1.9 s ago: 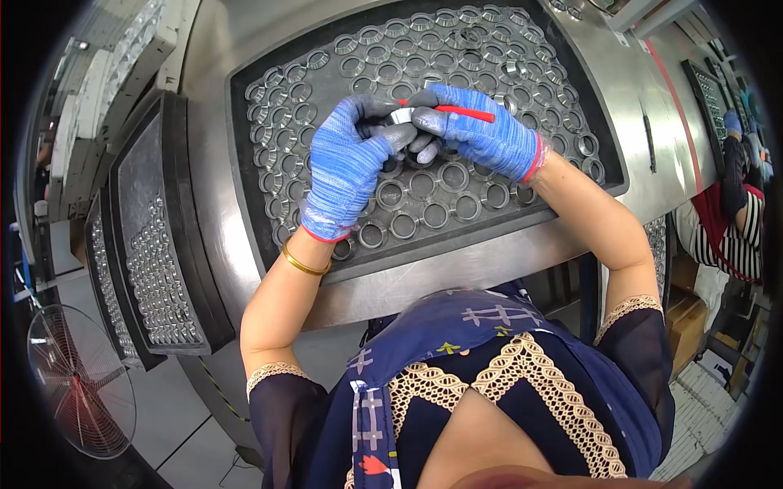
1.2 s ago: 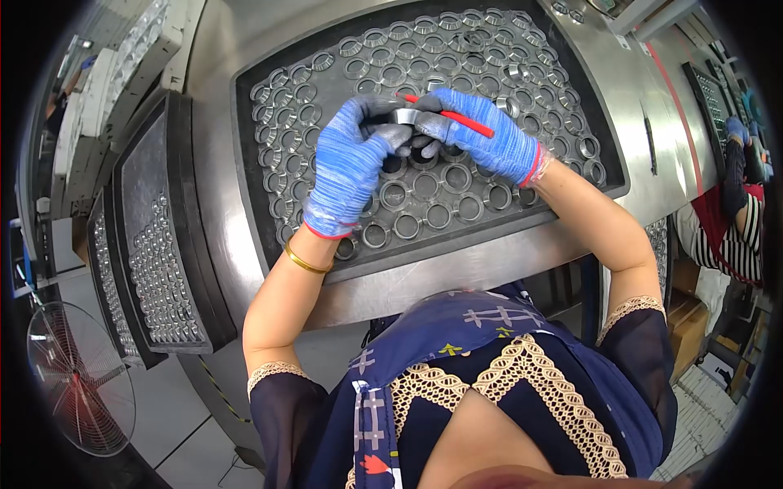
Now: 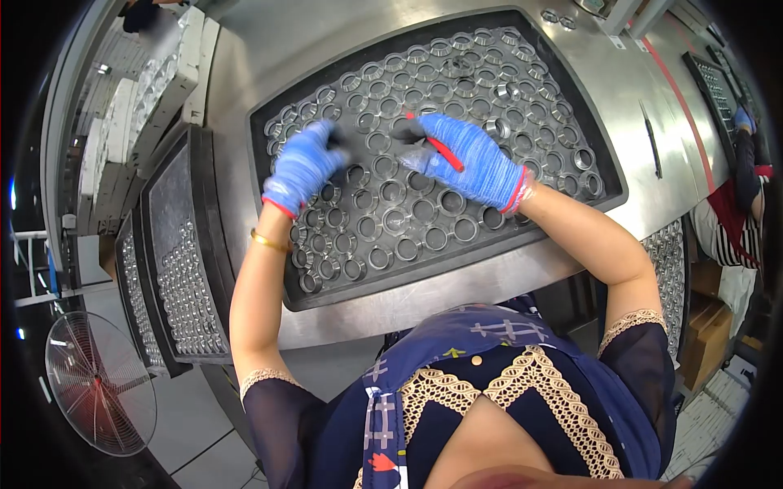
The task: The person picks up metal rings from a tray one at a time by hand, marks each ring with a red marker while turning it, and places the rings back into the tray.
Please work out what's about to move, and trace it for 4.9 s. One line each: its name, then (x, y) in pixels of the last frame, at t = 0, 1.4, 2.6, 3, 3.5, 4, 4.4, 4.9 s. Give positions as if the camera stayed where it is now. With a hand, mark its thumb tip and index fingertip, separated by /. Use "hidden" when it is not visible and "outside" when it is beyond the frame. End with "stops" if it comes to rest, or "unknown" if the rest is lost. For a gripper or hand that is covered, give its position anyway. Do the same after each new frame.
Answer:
metal ring: hidden (378, 152) (386, 148) (386, 155) (389, 153) (394, 149) (395, 162) (388, 154)
left hand: (344, 152)/(338, 138) (395, 167)/(380, 144) (382, 167)/(375, 146) (395, 169)/(384, 144) (395, 169)/(387, 140) (398, 167)/(386, 143) (402, 174)/(394, 153) (392, 167)/(383, 143)
right hand: (409, 158)/(403, 132) (403, 156)/(399, 154) (398, 153)/(391, 154) (402, 157)/(398, 152) (402, 151)/(398, 152) (407, 147)/(397, 146) (401, 168)/(404, 149) (400, 152)/(388, 153)

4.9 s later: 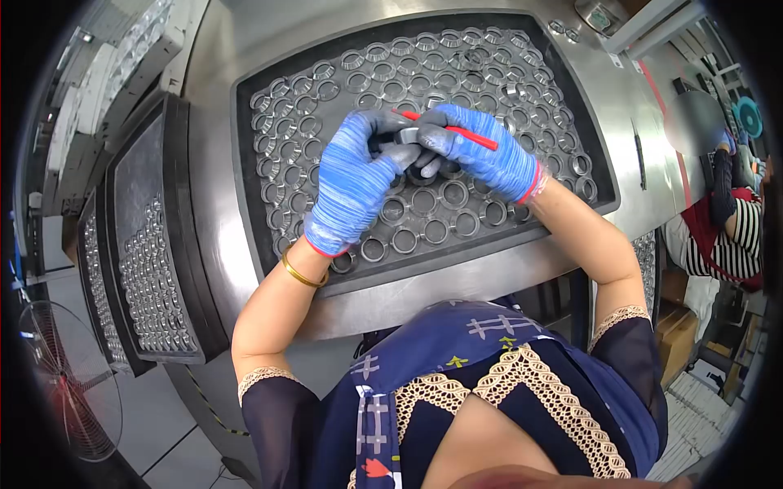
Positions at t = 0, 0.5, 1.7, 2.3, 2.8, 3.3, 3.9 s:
metal ring: (409, 136) (412, 130) (407, 128) (331, 97) hidden hidden hidden
metal ring: hidden hidden hidden (365, 189) (365, 189) (396, 148) (420, 138)
left hand: (411, 150)/(402, 124) (414, 146)/(400, 122) (399, 139)/(393, 120) (325, 99)/(322, 88) (334, 125)/(329, 114) (369, 146)/(373, 126) (416, 153)/(404, 130)
right hand: (427, 135)/(407, 135) (434, 131)/(413, 128) (429, 138)/(408, 129) (427, 137)/(416, 109) (432, 139)/(428, 115) (434, 145)/(430, 136) (440, 141)/(414, 129)

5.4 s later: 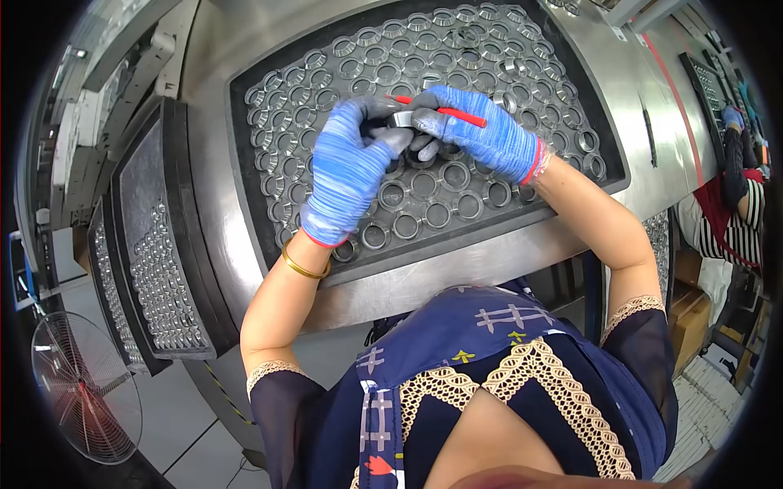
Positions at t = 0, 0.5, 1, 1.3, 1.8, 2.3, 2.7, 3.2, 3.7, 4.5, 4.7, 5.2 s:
red marker: (444, 110) (442, 115) (439, 114) (441, 110) (449, 115) (446, 128) (442, 118) (446, 112) (440, 120) stops
metal ring: (401, 120) (400, 123) (367, 90) (340, 131) hidden hidden hidden hidden hidden hidden hidden hidden
metal ring: (363, 203) (363, 203) (363, 203) (363, 203) (363, 203) (361, 198) (397, 127) (407, 128) (407, 137) stops
left hand: (403, 134)/(392, 109) (401, 134)/(390, 108) (351, 97)/(358, 82) (335, 123)/(324, 112) (307, 147)/(300, 134) (360, 194)/(354, 174) (393, 134)/(393, 109) (418, 134)/(404, 112) (414, 146)/(408, 123) (414, 144)/(404, 119) (411, 140)/(400, 118) (412, 148)/(405, 124)
right hand: (420, 119)/(404, 120) (418, 126)/(401, 121) (414, 131)/(403, 100) (417, 128)/(409, 93) (423, 129)/(410, 105) (418, 147)/(413, 112) (416, 140)/(408, 134) (424, 126)/(414, 116) (414, 136)/(404, 127) (417, 133)/(407, 135) (419, 127)/(405, 129) (424, 132)/(411, 127)

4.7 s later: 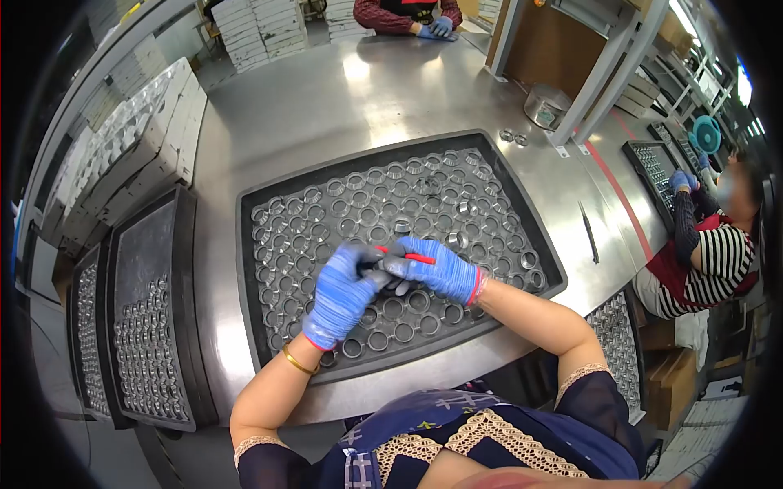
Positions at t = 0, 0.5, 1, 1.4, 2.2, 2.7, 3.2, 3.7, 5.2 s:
left hand: (384, 274)/(377, 257) (385, 279)/(381, 262) (384, 278)/(376, 261) (387, 276)/(379, 263) (385, 282)/(380, 263) (377, 277)/(370, 261) (375, 276)/(368, 257) (377, 271)/(370, 250) (371, 260)/(370, 245)

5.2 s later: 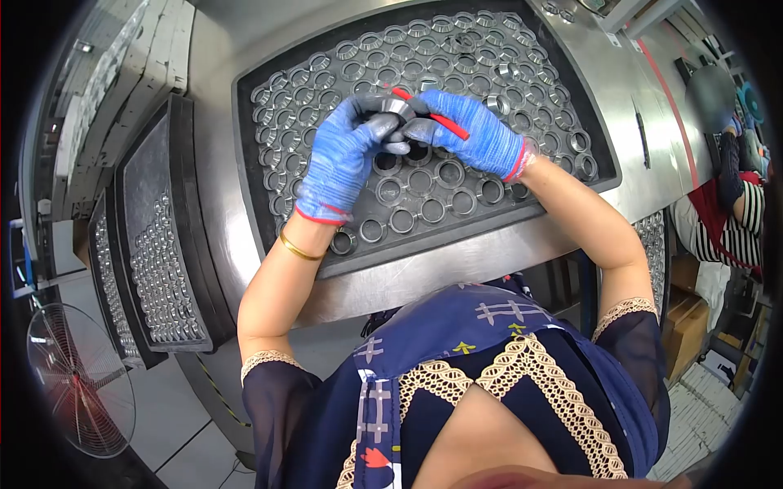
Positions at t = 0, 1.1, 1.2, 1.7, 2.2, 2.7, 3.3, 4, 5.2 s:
metal ring: (371, 230) (373, 221) (375, 194) (402, 124) (402, 115) (403, 116) (401, 107) (402, 109) (389, 98)
left hand: (389, 120)/(388, 103) (368, 206)/(369, 192) (364, 187)/(368, 171) (408, 134)/(407, 113) (403, 134)/(398, 114) (402, 126)/(395, 109) (404, 121)/(397, 99) (405, 124)/(396, 102) (365, 99)/(378, 88)
right hand: (416, 132)/(404, 107) (422, 125)/(420, 104) (420, 126)/(421, 110) (409, 129)/(408, 126) (415, 118)/(405, 123) (415, 124)/(403, 120) (420, 113)/(403, 106) (420, 111)/(401, 108) (411, 131)/(397, 102)

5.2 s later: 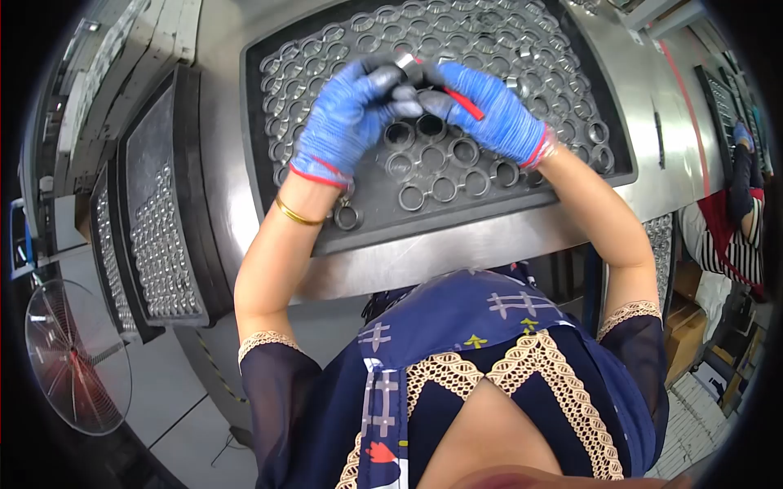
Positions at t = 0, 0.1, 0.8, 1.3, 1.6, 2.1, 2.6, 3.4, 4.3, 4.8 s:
red marker: (450, 92) (456, 78) (461, 76) (456, 82) (468, 84) (454, 94) (462, 80) stops
metal ring: (407, 66) (355, 56) hidden hidden hidden hidden hidden hidden hidden hidden
metal ring: (411, 197) (411, 197) (413, 185) (415, 176) (420, 91) (420, 102) (422, 86) (423, 93) (422, 84) (418, 76)
left hand: (381, 67)/(395, 58) (349, 57)/(352, 48) (410, 188)/(397, 161) (409, 179)/(416, 160) (409, 101)/(418, 77) (428, 107)/(422, 88) (421, 98)/(417, 77) (418, 103)/(411, 77) (421, 98)/(414, 75) (413, 86)/(406, 70)
right hand: (428, 103)/(415, 73) (434, 93)/(421, 61) (436, 91)/(438, 65) (435, 94)/(437, 72) (444, 95)/(433, 92) (428, 116)/(425, 77) (442, 86)/(419, 89) (434, 98)/(420, 86) (439, 90)/(422, 83) (436, 90)/(425, 85)

